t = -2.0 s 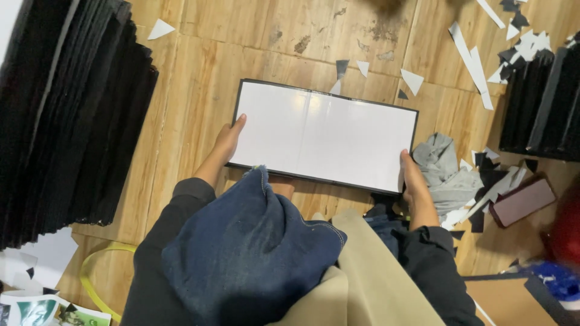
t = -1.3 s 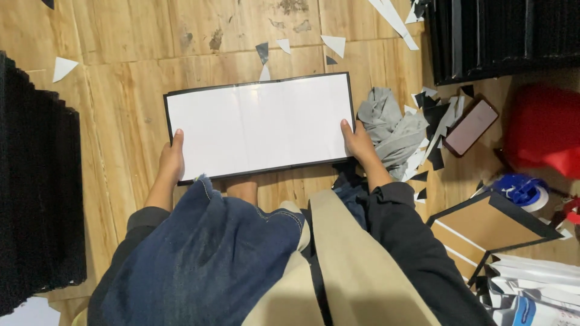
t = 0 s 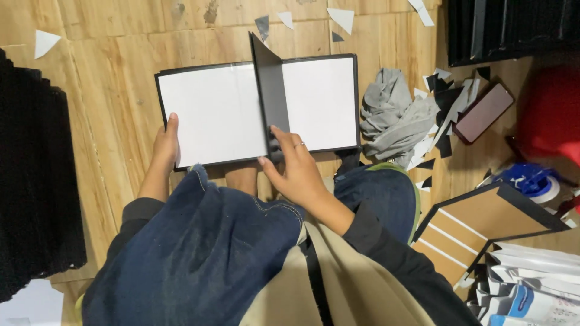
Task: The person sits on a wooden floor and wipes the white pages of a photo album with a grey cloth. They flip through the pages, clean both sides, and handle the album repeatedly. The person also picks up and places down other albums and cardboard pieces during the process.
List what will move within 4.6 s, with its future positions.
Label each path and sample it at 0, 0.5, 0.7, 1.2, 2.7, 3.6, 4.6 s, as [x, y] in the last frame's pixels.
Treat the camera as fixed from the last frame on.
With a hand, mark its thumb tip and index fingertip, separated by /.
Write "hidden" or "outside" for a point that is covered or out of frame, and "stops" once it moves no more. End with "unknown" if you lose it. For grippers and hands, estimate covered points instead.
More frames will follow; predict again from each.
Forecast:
white-lined album cover with black border: [249, 113] [261, 108] stops
grey cloth: [396, 116] [396, 116] [396, 116] [396, 116] [369, 111] [378, 109] [370, 118]
left hand: [174, 113]/[166, 128] [175, 113]/[166, 127] [173, 113]/[169, 126] [173, 118]/[164, 123] [240, 164]/[266, 132] stops
right hand: [264, 160]/[274, 128] [363, 124]/[363, 116] [365, 117]/[367, 111] [346, 138]/[337, 135] [329, 142]/[332, 146] [348, 134]/[353, 131] [327, 126]/[317, 117]

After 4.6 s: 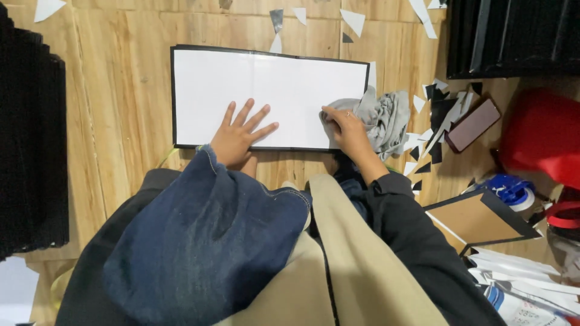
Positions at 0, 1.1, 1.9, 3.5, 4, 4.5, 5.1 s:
white-lined album cover with black border: [269, 100] [272, 99] [272, 101] [279, 102] [278, 99] [298, 61] [298, 61]
grey cloth: [376, 120] [376, 123] [375, 126] [424, 119] stops
brown cardboard cover with white stripes: hidden hidden hidden outside [484, 53] [346, 103] [283, 106]
left hand: [246, 154]/[278, 125] [247, 152]/[278, 124] [247, 153]/[278, 125] [205, 105]/[176, 87] [201, 102]/[173, 86] [217, 75]/[236, 69] [181, 101]/[178, 99]
right hand: [334, 125]/[325, 116] [338, 145]/[342, 135] [335, 162]/[333, 149] outside unknown

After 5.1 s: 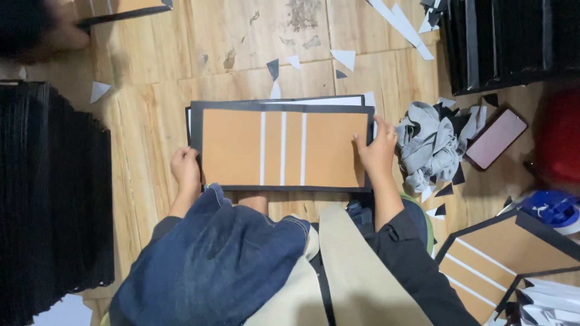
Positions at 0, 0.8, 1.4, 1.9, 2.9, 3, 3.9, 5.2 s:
white-lined album cover with black border: [281, 101] [281, 101] [281, 101] [281, 101] [281, 101] [281, 101] [281, 101] [282, 121]
brown cardboard cover with white stripes: [284, 147] [281, 144] [287, 143] [288, 132] [288, 118] [287, 117] [281, 75] [280, 55]
left hand: [196, 152]/[194, 150] [197, 153]/[188, 149] [205, 138]/[199, 146] [207, 121]/[201, 129] [201, 136]/[194, 133] [201, 139]/[193, 129] [176, 96]/[159, 85] [213, 128]/[196, 136]
right hand: [356, 136]/[374, 116] [363, 126]/[372, 119] [360, 119]/[367, 126] [376, 113]/[375, 116] [371, 118]/[378, 105] [372, 124]/[380, 106] [390, 41]/[383, 29] [361, 107]/[372, 117]

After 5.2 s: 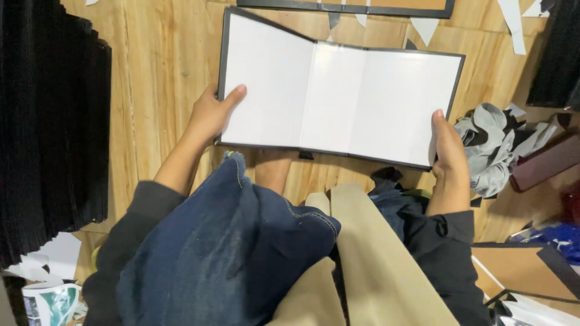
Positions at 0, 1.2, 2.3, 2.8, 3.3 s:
white-lined album cover with black border: [337, 100] [333, 108] [165, 76] [351, 120] [405, 115]
left hand: [247, 86]/[219, 87] [206, 91]/[197, 81] [37, 55]/[28, 46] unknown
right hand: [433, 103]/[434, 114] [465, 136]/[464, 150] [412, 126]/[432, 120] [490, 153]/[526, 160] unknown

